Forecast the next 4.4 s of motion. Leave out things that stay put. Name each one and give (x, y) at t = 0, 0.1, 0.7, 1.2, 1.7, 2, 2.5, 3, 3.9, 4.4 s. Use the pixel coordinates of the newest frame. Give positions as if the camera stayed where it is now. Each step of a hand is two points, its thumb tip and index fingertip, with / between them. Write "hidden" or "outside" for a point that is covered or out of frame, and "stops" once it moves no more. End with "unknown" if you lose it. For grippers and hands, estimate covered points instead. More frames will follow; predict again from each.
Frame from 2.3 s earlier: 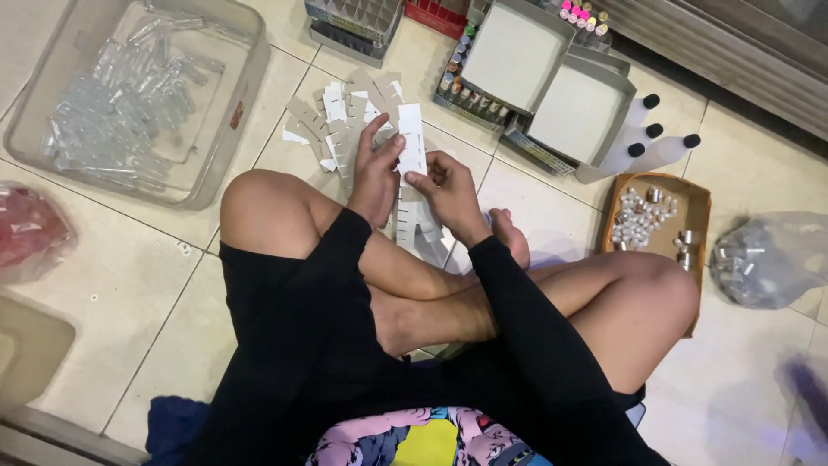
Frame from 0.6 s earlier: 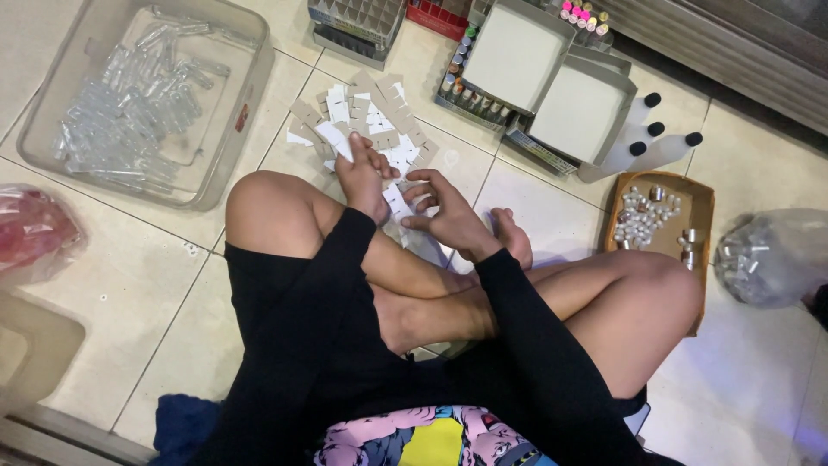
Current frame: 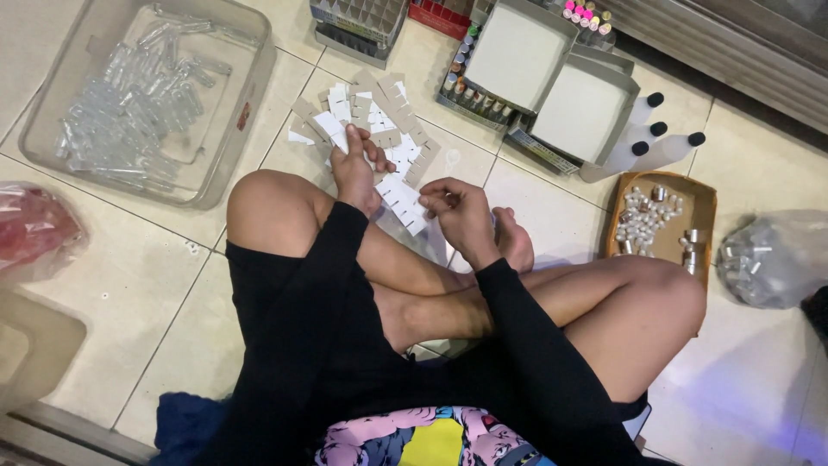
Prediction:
slotted cardboard divider bundle: (371, 173) (373, 175) (377, 174) (398, 151) (402, 154) (405, 155) (462, 158) (445, 184) (412, 163) (423, 144)
left hand: (346, 127)/(368, 136) (350, 128)/(370, 137) (357, 124)/(380, 142) (408, 145)/(414, 138) (414, 145)/(419, 134) (422, 154)/(426, 141) (399, 185)/(448, 133) (453, 178)/(465, 186) (404, 134)/(434, 136) (413, 142)/(439, 144)
right hand: (419, 200)/(420, 189) (427, 191)/(423, 182) (384, 221)/(402, 168) (418, 200)/(424, 169) (428, 209)/(423, 190) (420, 208)/(428, 190) (483, 167)/(488, 170) (465, 177)/(462, 151) (425, 201)/(425, 190) (447, 189)/(444, 178)

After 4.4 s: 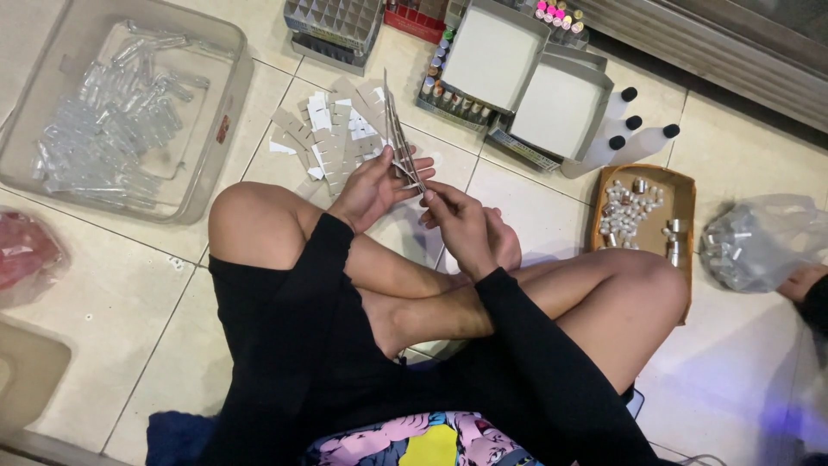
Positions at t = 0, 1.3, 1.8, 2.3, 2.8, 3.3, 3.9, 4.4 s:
slotted cardboard divider bundle: (401, 149) (402, 162) (393, 158) (402, 165) (404, 172) stops
right hand: (427, 192)/(424, 182) (429, 179)/(426, 188) (427, 127)/(411, 139) (422, 118)/(417, 123) (403, 147)/(419, 123) (416, 138)/(433, 116) (416, 145)/(441, 120) (413, 151)/(443, 121)

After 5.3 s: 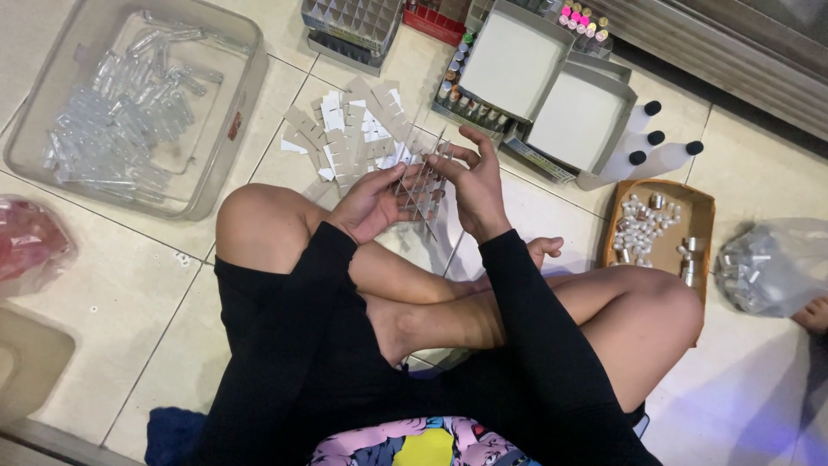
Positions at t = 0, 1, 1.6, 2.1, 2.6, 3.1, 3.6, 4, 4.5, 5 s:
slotted cardboard divider bundle: (420, 183) (344, 151) (348, 146) (351, 154) (356, 152) (355, 154) (376, 155) (400, 167) stops
white and grey slotted cardboard strip: hidden (387, 124) (386, 120) (379, 108) (428, 138) (457, 153) (472, 121) (429, 155) (407, 161) (406, 159)
left hand: (404, 164)/(424, 166) (319, 132)/(356, 133) (322, 133)/(354, 133) (329, 140)/(364, 139) (331, 135)/(364, 138) (330, 134)/(364, 137) (354, 133)/(386, 138) (384, 145)/(410, 154) (386, 150)/(396, 161) (385, 150)/(398, 159)
right hand: (428, 159)/(461, 129) (430, 163)/(439, 152) (416, 149)/(420, 149) (424, 139)/(428, 139) (433, 188)/(443, 169) (465, 177)/(451, 175) (479, 149)/(477, 141) (442, 187)/(441, 167) (435, 201)/(432, 185) (430, 198)/(430, 186)

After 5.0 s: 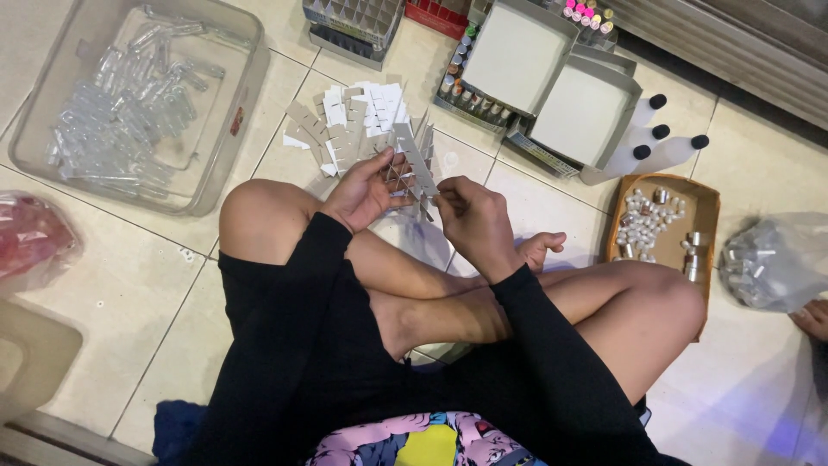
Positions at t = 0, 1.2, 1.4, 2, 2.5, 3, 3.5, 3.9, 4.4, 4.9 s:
right hand: (438, 200)/(438, 188) (434, 203)/(432, 192) (431, 203)/(431, 194) (428, 202)/(430, 193) (424, 200)/(423, 184) (422, 189)/(417, 175) (422, 187)/(414, 175) (422, 189)/(415, 173) (419, 188)/(409, 172) (414, 185)/(406, 168)

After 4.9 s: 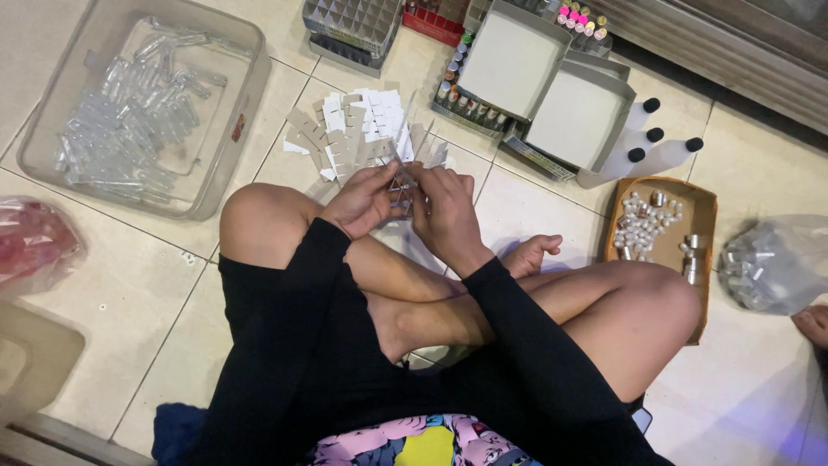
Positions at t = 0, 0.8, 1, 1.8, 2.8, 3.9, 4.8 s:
slotted cardboard divider bundle: (408, 180) (410, 177) (407, 174) (420, 201) (415, 188) (415, 188) (380, 159)
white and grey slotted cardboard strip: (405, 173) (410, 190) (408, 184) (421, 214) hidden (414, 198) (391, 170)
grey slotted cardboard strip: hidden hidden (428, 230) hidden hidden hidden (437, 245)
left hand: (397, 163)/(406, 175) (392, 154)/(420, 159) (390, 150)/(418, 154) (417, 181)/(406, 197) (414, 169)/(408, 190) (398, 159)/(420, 167) (356, 140)/(391, 140)
right hand: (414, 190)/(407, 174) (487, 156)/(478, 141) (484, 168)/(479, 158) (418, 174)/(417, 169) (414, 180)/(409, 170) (461, 151)/(453, 139) (448, 246)/(439, 228)

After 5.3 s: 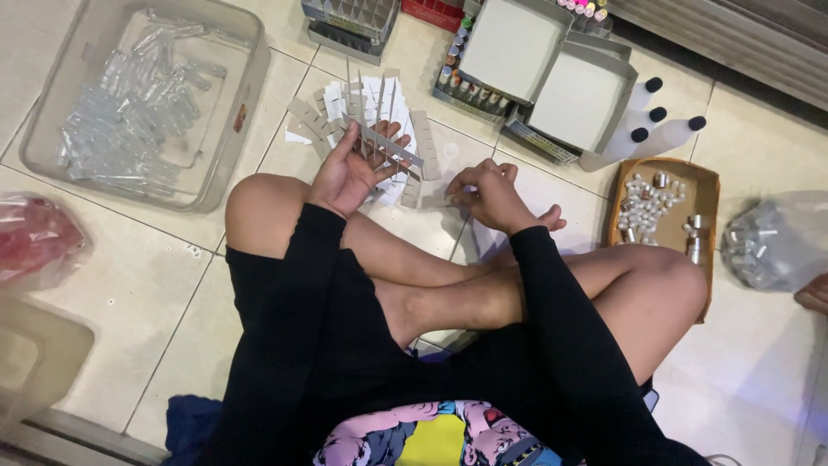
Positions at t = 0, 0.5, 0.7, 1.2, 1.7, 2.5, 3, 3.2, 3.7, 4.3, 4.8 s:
slotted cardboard divider bundle: (376, 138) (395, 148) (403, 152) (405, 153) (405, 156) (408, 161) (412, 164) (415, 166) (417, 156) (417, 160) (407, 150)
white and grey slotted cardboard strip: (388, 148) (401, 160) (405, 168) (407, 171) (406, 173) (406, 177) (405, 180) (407, 182) (407, 175) (409, 178) (407, 170)
grey slotted cardboard strip: (446, 197) (441, 188) (438, 190) (436, 181) (433, 179) (435, 178) (436, 177) (435, 176) (436, 167) (437, 166) (433, 153)
left hand: (353, 119)/(386, 121) (373, 126)/(405, 131) (381, 131)/(412, 138) (383, 133)/(417, 139) (384, 135)/(418, 142) (388, 139)/(425, 148) (394, 141)/(429, 153) (398, 146)/(431, 158) (391, 132)/(426, 142) (396, 137)/(428, 148) (379, 125)/(413, 129)
right hand: (449, 202)/(453, 196) (445, 182)/(447, 184) (444, 186)/(446, 185) (440, 186)/(442, 182) (436, 192)/(436, 178) (436, 186)/(441, 175) (434, 184)/(442, 171) (433, 184)/(439, 169) (454, 143)/(463, 134) (437, 151)/(447, 138) (430, 207)/(443, 210)

